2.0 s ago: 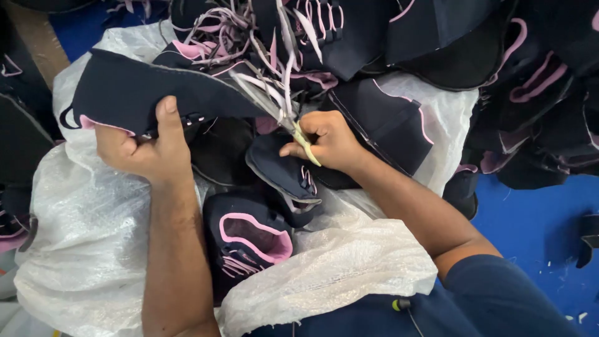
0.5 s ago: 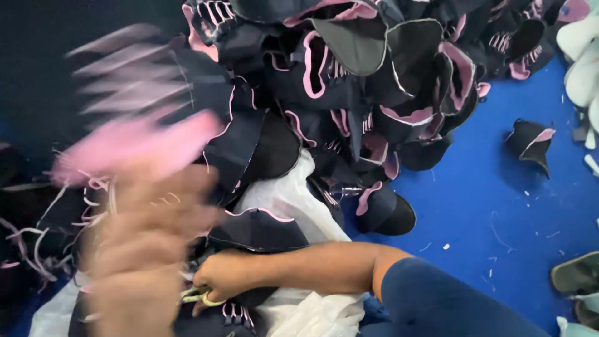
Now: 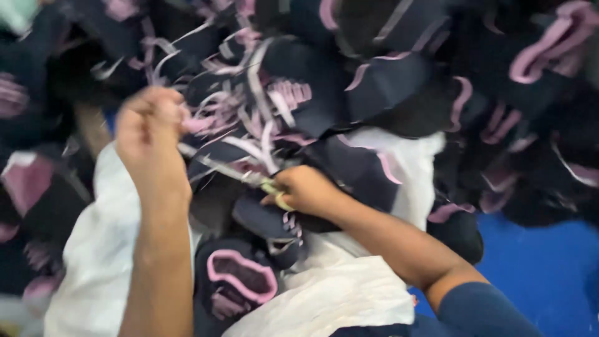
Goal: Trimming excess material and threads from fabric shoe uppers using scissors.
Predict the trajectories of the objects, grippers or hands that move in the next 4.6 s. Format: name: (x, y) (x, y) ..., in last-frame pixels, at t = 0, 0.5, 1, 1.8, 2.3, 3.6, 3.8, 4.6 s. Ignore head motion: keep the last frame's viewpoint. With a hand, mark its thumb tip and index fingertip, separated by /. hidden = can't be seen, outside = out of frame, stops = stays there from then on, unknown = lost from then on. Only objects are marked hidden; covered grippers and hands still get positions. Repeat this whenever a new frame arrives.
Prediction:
scissors with pale yellow handles: (255, 179) (279, 171) (290, 169) (307, 147) (303, 146) (294, 156) (294, 156) (299, 158)
navy shoe upper with pink lining: (42, 201) (42, 201) outside (259, 102) (258, 82) (233, 95) (230, 94) (250, 90)
left hand: (165, 104)/(164, 97) (47, 125)/(91, 119) (60, 132)/(79, 116) (201, 127)/(206, 103) (201, 127)/(220, 109) (203, 119)/(202, 115) (188, 114)/(192, 111) (152, 116)/(161, 117)
right hand: (267, 208)/(273, 195) (283, 199)/(296, 187) (291, 193)/(307, 182) (297, 176)/(310, 170) (297, 175)/(307, 170) (292, 183)/(309, 177) stops

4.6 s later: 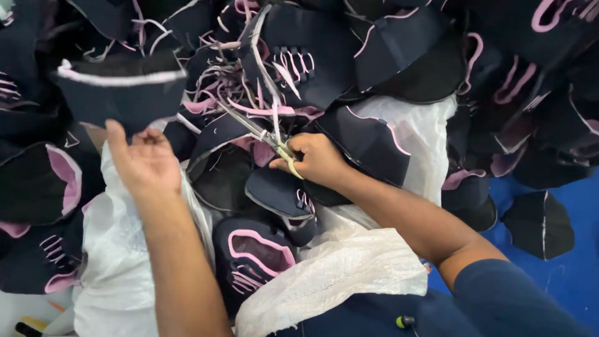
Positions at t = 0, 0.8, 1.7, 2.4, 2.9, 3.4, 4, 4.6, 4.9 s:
scissors with pale yellow handles: (274, 142) (273, 144) (271, 156) (271, 159) (278, 156) (280, 157) (284, 145) (279, 148) (280, 148)
navy shoe upper with pink lining: (122, 89) (160, 114) (194, 111) (201, 112) (218, 113) (226, 116) (225, 107) stops
left hand: (108, 124)/(121, 123) (128, 140)/(131, 115) (159, 146)/(165, 114) (172, 144)/(161, 119) (216, 149)/(205, 128) (235, 153)/(217, 129) (229, 184)/(210, 179) (350, 336)/(384, 319) (173, 154)/(177, 153)
right hand: (273, 169)/(289, 159) (274, 171)/(290, 159) (278, 187)/(292, 165) (283, 198)/(293, 167) (281, 188)/(294, 163) (282, 190)/(289, 157) (278, 180)/(299, 158) stops

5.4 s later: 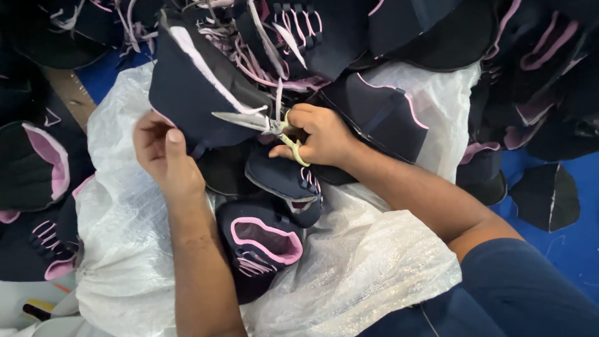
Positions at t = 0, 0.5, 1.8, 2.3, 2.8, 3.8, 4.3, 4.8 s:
scissors with pale yellow handles: (272, 125) (275, 133) (268, 138) (269, 140) (278, 138) stops
navy shoe upper with pink lining: (201, 86) (202, 90) (187, 80) (181, 78) (218, 78) (202, 67) (207, 69) (214, 71)
left hand: (176, 134)/(164, 111) (204, 138)/(192, 114) (183, 154)/(172, 109) (161, 154)/(160, 116) (212, 141)/(220, 123) (236, 142)/(226, 120) (246, 144)/(244, 129) (254, 146)/(253, 135)
right hand: (274, 157)/(294, 132) (280, 167)/(298, 141) (274, 163)/(293, 141) (278, 176)/(286, 136) (281, 169)/(300, 142) (282, 172)/(300, 142) (281, 172)/(300, 140) (281, 177)/(297, 136)

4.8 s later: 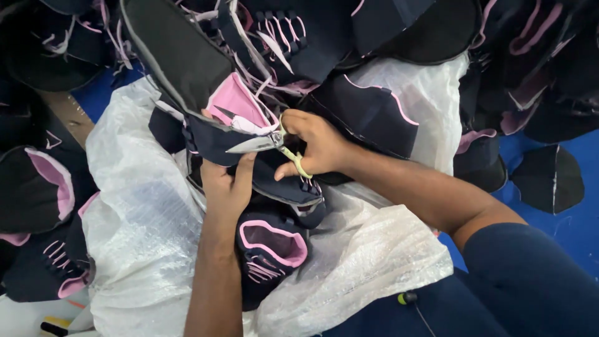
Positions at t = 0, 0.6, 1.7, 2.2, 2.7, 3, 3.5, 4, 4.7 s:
scissors with pale yellow handles: (274, 140) (270, 140) (272, 148) (267, 139) (277, 99) (286, 91) (281, 92) (266, 115) (263, 140)
navy shoe upper with pink lining: (201, 84) (184, 82) (194, 92) (175, 88) (245, 117) (256, 126) (270, 146) (193, 141) (166, 194)
left hand: (250, 152)/(248, 141) (239, 147)/(194, 114) (254, 151)/(214, 111) (248, 151)/(210, 104) (237, 177)/(249, 158) (262, 173)/(250, 133) (261, 154)/(224, 107) (216, 148)/(206, 132) (172, 161)/(162, 156)
right hand: (278, 180)/(291, 138) (281, 185)/(293, 145) (287, 189)/(295, 149) (275, 172)/(294, 149) (273, 141)/(276, 131) (276, 122)/(271, 112) (275, 124)/(271, 118) (271, 148)/(269, 142) (286, 165)/(292, 134)

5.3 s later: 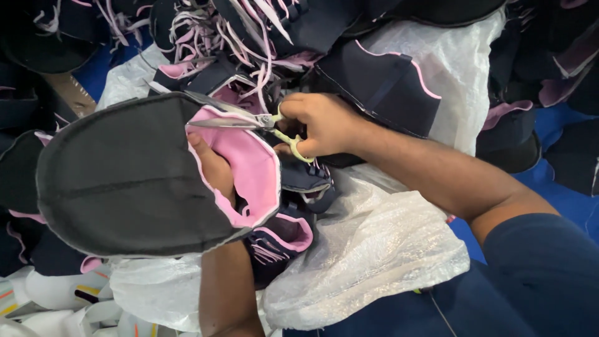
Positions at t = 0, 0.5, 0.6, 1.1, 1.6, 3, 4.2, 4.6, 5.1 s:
scissors with pale yellow handles: (264, 121) (265, 119) (266, 114) (265, 113) (272, 107) (265, 102) (266, 95) stops
navy shoe upper with pink lining: (159, 176) (136, 162) (152, 155) (138, 150) (141, 137) (154, 135) (143, 130) (159, 122) (149, 116)
left hand: (194, 136)/(194, 129) (192, 129)/(206, 111) (207, 127)/(225, 112) (205, 127)/(228, 114) (215, 130)/(230, 121) (232, 145)/(239, 136) (219, 122)/(220, 101) (212, 131)/(238, 124) (208, 123)/(230, 117)
right hand: (279, 153)/(289, 128) (277, 153)/(296, 133) (277, 153)/(290, 130) (275, 145)/(294, 131) (276, 140)/(290, 130) (272, 131)/(291, 120) (272, 128)/(286, 114) (271, 126)/(287, 114) (268, 142)/(288, 116)

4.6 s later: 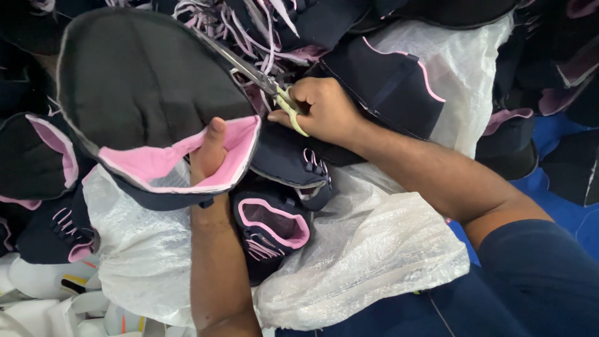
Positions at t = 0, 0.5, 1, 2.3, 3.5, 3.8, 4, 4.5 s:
navy shoe upper with pink lining: (157, 110) (147, 104) (170, 105) (176, 101) (154, 116) (165, 136) (151, 137) (147, 147)
left hand: (212, 122)/(238, 117) (207, 114)/(230, 110) (220, 113)/(244, 112) (225, 124)/(226, 104) (156, 142)/(132, 103) (162, 155)/(142, 104) (151, 151)/(134, 99) (147, 153)/(138, 101)
right hand: (273, 120)/(290, 108) (270, 136)/(291, 110) (267, 132)/(294, 112) (274, 111)/(297, 104) (274, 117)/(294, 108) (273, 126)/(295, 106) (275, 119)/(293, 109) (279, 116)/(300, 104)

